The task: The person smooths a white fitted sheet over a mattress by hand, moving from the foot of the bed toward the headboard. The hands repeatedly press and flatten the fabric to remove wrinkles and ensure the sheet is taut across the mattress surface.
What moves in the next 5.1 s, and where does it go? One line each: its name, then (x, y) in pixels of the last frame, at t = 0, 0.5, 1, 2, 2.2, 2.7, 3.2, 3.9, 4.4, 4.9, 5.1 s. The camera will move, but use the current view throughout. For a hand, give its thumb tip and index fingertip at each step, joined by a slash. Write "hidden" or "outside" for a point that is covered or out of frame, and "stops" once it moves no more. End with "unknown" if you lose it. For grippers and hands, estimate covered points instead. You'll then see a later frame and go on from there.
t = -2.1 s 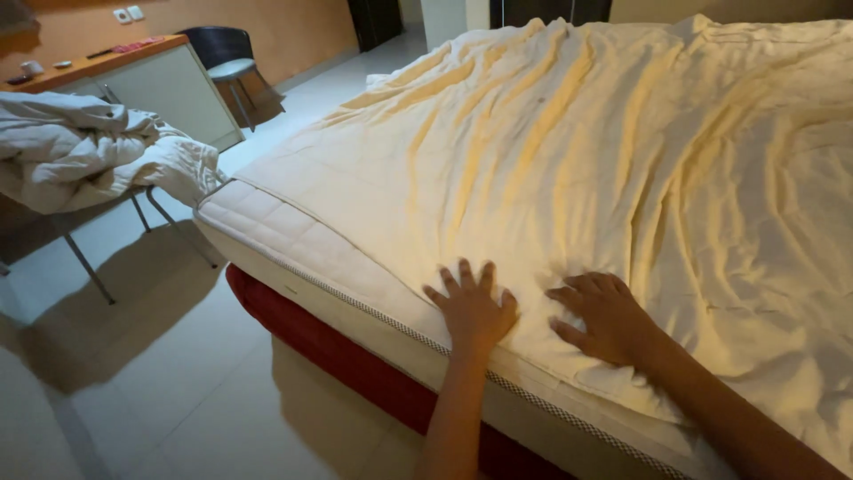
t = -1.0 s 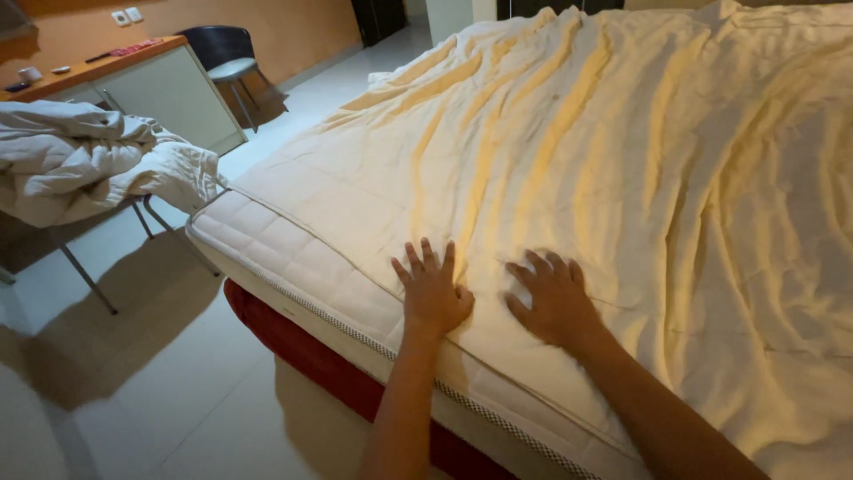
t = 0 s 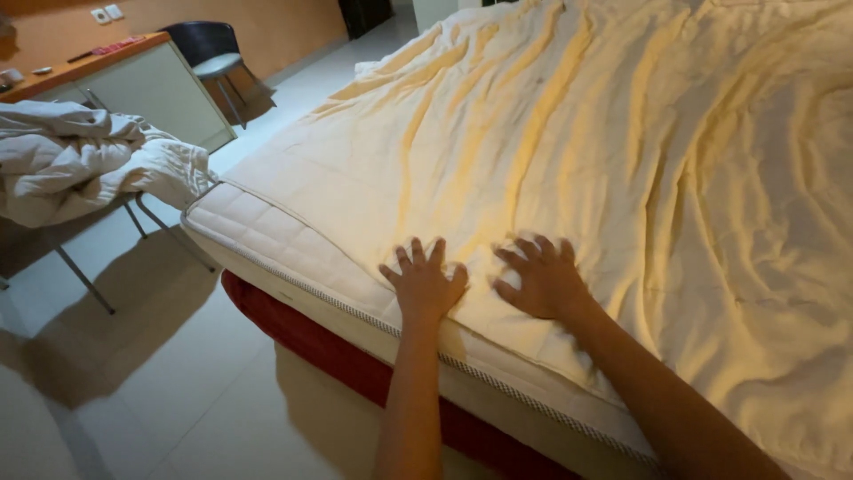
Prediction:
white fitted sheet: (566, 173) (559, 178) (556, 173) (534, 178) (521, 179) (474, 178) (458, 158) (474, 142) (464, 154) stops
left hand: (461, 270)/(437, 242) (465, 284)/(436, 255) (464, 291)/(435, 260) (465, 289)/(437, 256) (463, 288)/(437, 257) (454, 294)/(432, 261) (398, 250)/(394, 228) (370, 202)/(361, 182) (373, 205)/(362, 185) (368, 209)/(357, 189) (366, 214)/(357, 194)
right hand: (496, 288)/(503, 250) (502, 304)/(506, 261) (503, 311)/(505, 265) (516, 302)/(516, 263) (520, 303)/(515, 261) (533, 311)/(523, 265) (453, 221)/(463, 206) (408, 197)/(415, 181) (410, 206)/(419, 184) (415, 214)/(422, 187) (413, 216)/(417, 188)

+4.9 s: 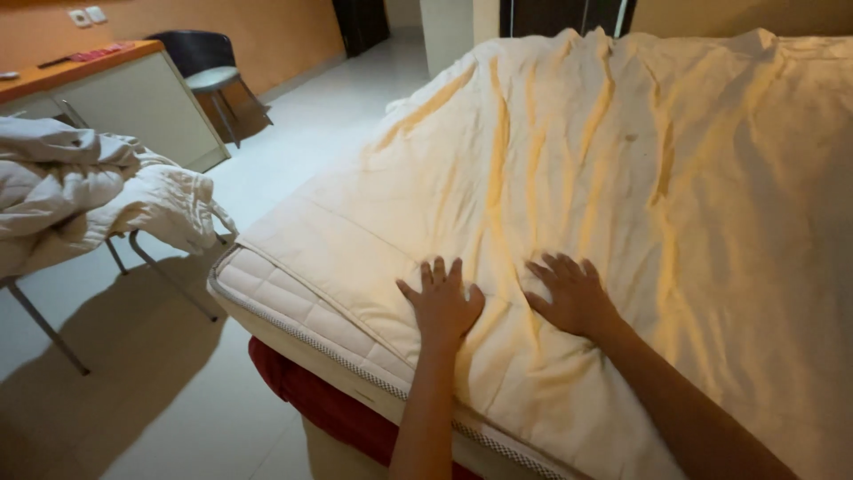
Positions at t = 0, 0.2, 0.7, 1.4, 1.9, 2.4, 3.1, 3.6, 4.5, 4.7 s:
white fitted sheet: (600, 227) (596, 229) (591, 232) (563, 214) (558, 216) (547, 221) (556, 225) (557, 226) (550, 227) (537, 226)
left hand: (473, 287)/(452, 258) (471, 292)/(453, 264) (472, 301)/(452, 271) (381, 286)/(361, 263) (397, 293)/(371, 269) (397, 302)/(367, 278) (407, 322)/(370, 297) (406, 324)/(366, 299) (516, 339)/(508, 308) (517, 337)/(510, 307)
right hand: (528, 293)/(533, 259) (528, 296)/(531, 262) (531, 310)/(535, 271) (436, 307)/(437, 274) (434, 329)/(434, 284) (433, 341)/(430, 289) (441, 358)/(431, 306) (440, 360)/(429, 308) (553, 285)/(554, 270) (560, 282)/(557, 270)

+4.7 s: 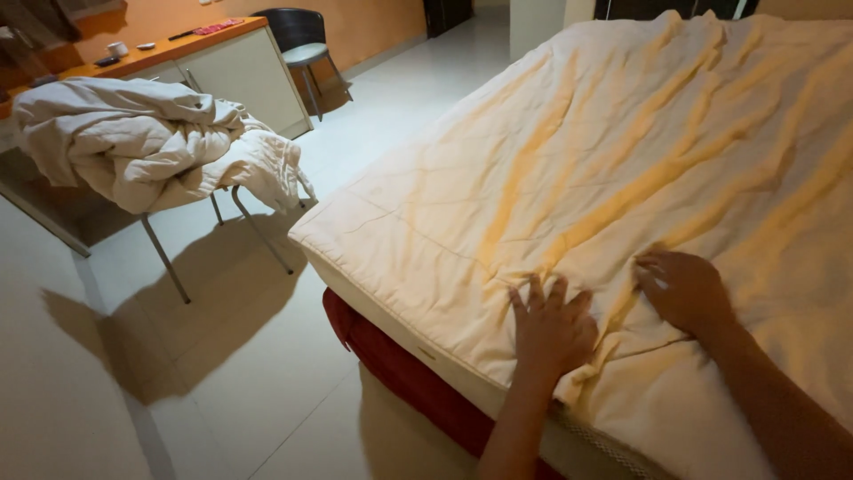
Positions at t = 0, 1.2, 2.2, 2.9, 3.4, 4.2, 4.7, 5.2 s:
white fitted sheet: (626, 213) (663, 241) (685, 242) (761, 275) (744, 279) (747, 275) (772, 286) (778, 290)
left hand: (589, 322)/(586, 291) (576, 320)/(578, 290) (582, 317)/(574, 290) (711, 444)/(702, 384) outside/(788, 430) outside outside outside
right hand: (643, 275)/(641, 263) (724, 368)/(747, 336) (721, 371)/(742, 351) (746, 459)/(774, 406) outside outside outside outside

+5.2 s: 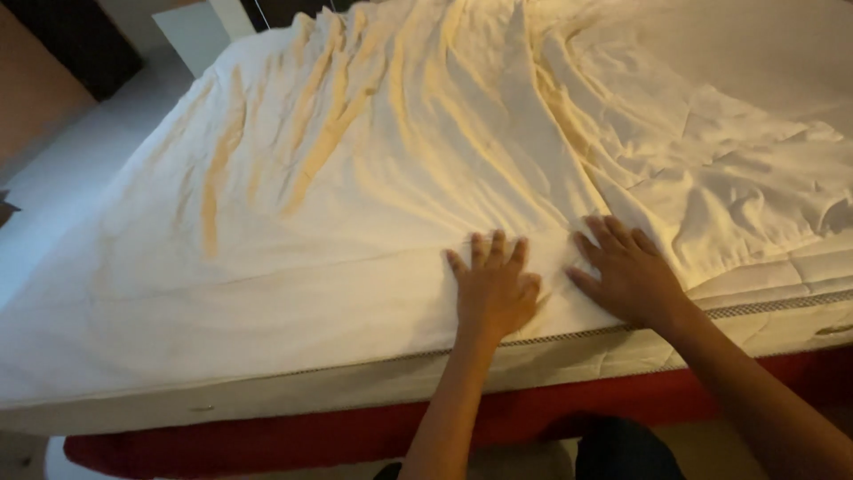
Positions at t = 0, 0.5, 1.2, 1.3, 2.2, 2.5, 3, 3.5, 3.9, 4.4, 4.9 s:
white fitted sheet: (393, 180) (389, 181) (434, 172) (437, 172) (445, 172) (437, 171) (420, 166) (384, 176) (362, 181) (349, 180) (345, 179)
left hand: (534, 280)/(520, 239) (537, 275)/(517, 238) (657, 263)/(640, 211) (657, 264)/(638, 211) (757, 266)/(738, 211) (764, 262)/(742, 209) (646, 249)/(626, 212) (420, 259)/(397, 235) (412, 264)/(388, 240) stops
right hand: (575, 274)/(581, 235) (639, 242)/(635, 213) (655, 242)/(660, 206) (655, 242)/(659, 206) (756, 245)/(754, 208) (758, 241)/(758, 205) (710, 215)/(715, 185) (471, 245)/(470, 220) (469, 245)/(468, 219) (477, 245)/(475, 226) (481, 243)/(478, 229)

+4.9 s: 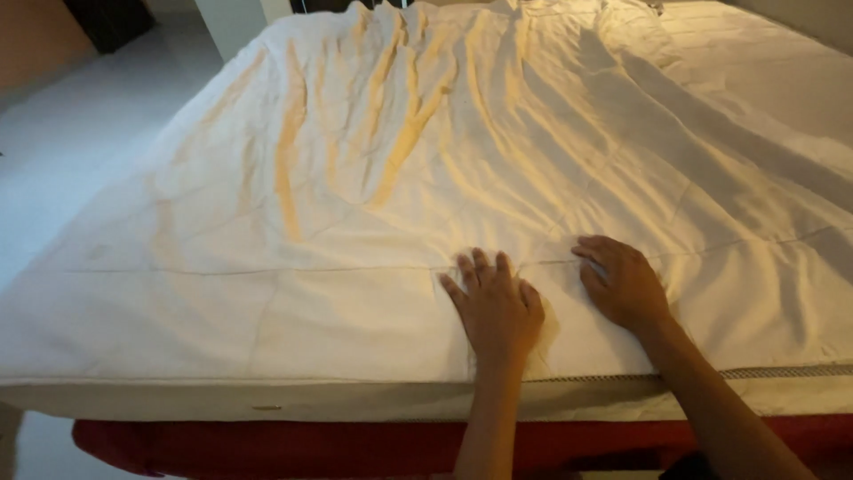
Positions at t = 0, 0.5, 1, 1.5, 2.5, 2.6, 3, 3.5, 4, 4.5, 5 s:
white fitted sheet: (446, 180) (466, 176) (544, 176) (610, 172) (630, 183) (615, 178) (602, 180) (579, 178) (539, 176) (510, 181) (521, 183)
left hand: (524, 285)/(498, 255) (524, 287)/(497, 258) (557, 282)/(520, 255) (744, 276)/(701, 241) (837, 283)/(802, 239) (842, 293)/(820, 249) (849, 289)/(818, 249) (846, 295)/(813, 249) (850, 293)/(810, 246) (847, 288)/(806, 245) (843, 288)/(804, 248)
right hand: (585, 268)/(579, 253) (572, 286)/(573, 252) (638, 302)/(611, 270) (816, 273)/(778, 244) outside outside outside outside outside outside (838, 233)/(848, 208)

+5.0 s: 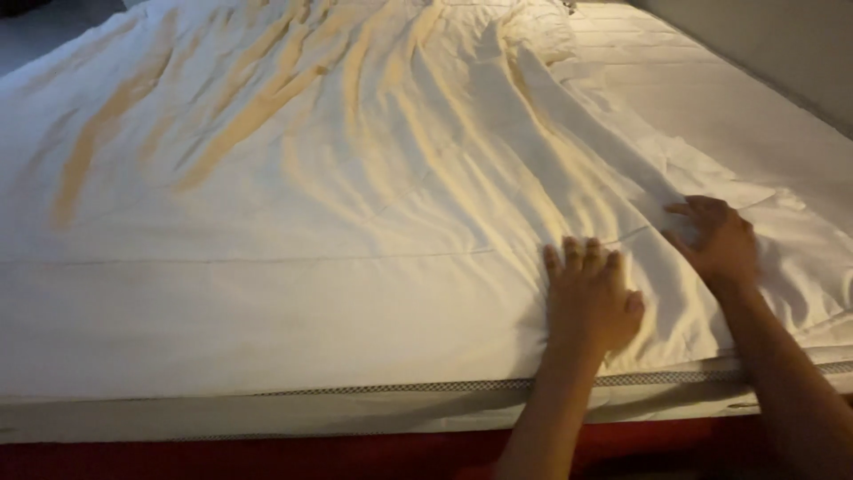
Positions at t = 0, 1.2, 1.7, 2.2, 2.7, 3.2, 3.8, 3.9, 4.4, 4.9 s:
white fitted sheet: (353, 173) (446, 161) (470, 164) (489, 166) (502, 168) (521, 170) (532, 173) (532, 169) (541, 174) (538, 175)
left hand: (637, 291)/(613, 249) (625, 272)/(586, 246) (701, 266)/(667, 226) (720, 273)/(682, 234) (760, 281)/(718, 242) (783, 302)/(748, 257) (782, 303)/(746, 257) (781, 299)/(743, 256) (777, 298)/(740, 251) (780, 293)/(742, 249)
right hand: (659, 235)/(671, 209) (684, 236)/(688, 187) (708, 236)/(685, 211) (730, 234)/(701, 215) (789, 251)/(754, 230) (814, 273)/(783, 240) (821, 281)/(793, 246) (832, 283)/(806, 250) outside/(827, 246) (852, 287)/(832, 243)

